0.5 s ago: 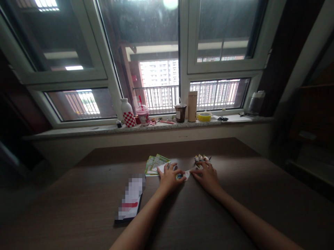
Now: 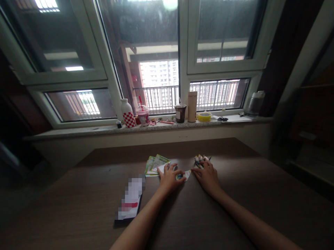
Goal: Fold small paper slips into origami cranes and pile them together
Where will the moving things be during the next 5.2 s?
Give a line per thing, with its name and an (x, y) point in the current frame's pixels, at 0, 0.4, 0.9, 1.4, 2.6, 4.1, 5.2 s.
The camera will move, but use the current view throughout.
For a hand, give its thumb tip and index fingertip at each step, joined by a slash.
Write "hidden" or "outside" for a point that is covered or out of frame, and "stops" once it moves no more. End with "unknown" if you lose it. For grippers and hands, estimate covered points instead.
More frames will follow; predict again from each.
right hand: (195, 171)/(192, 170) (193, 173)/(193, 173) (191, 174)/(193, 174) (189, 179)/(193, 173) (192, 174)/(190, 173) stops

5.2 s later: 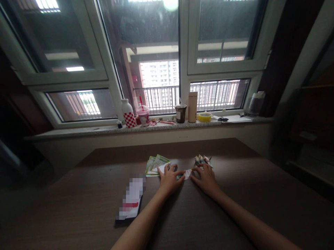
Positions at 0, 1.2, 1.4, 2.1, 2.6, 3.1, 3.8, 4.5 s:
left hand: (184, 177)/(185, 173) (185, 178)/(186, 172) (186, 179)/(184, 169) (186, 176)/(185, 174) (180, 172)/(180, 168) (181, 175)/(183, 171) (183, 177)/(184, 175) (183, 178)/(184, 172)
right hand: (192, 175)/(192, 171) (195, 171)/(193, 168) (195, 172)/(193, 169) (194, 172)/(191, 169) (194, 172)/(193, 172) (193, 173)/(191, 170) (192, 175)/(188, 172) (192, 177)/(187, 175)

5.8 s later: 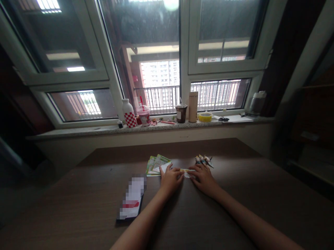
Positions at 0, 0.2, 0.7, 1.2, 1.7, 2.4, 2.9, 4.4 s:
right hand: (192, 177)/(186, 173) (191, 178)/(185, 177) (194, 176)/(193, 179) (194, 175)/(192, 176) (192, 172)/(190, 172) (191, 174)/(187, 173) stops

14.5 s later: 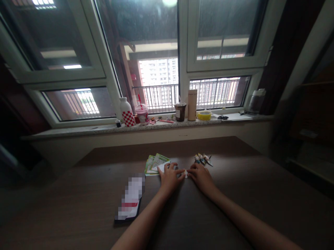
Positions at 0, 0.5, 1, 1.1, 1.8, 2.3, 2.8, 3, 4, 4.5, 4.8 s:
right hand: (188, 173)/(186, 172) (188, 173)/(186, 171) (188, 174)/(186, 171) (188, 174)/(186, 172) (188, 174)/(187, 171) (187, 176)/(187, 171) (192, 171)/(189, 170) (192, 173)/(189, 172) (194, 174)/(192, 172) (196, 171)/(194, 170) (197, 170)/(195, 166)

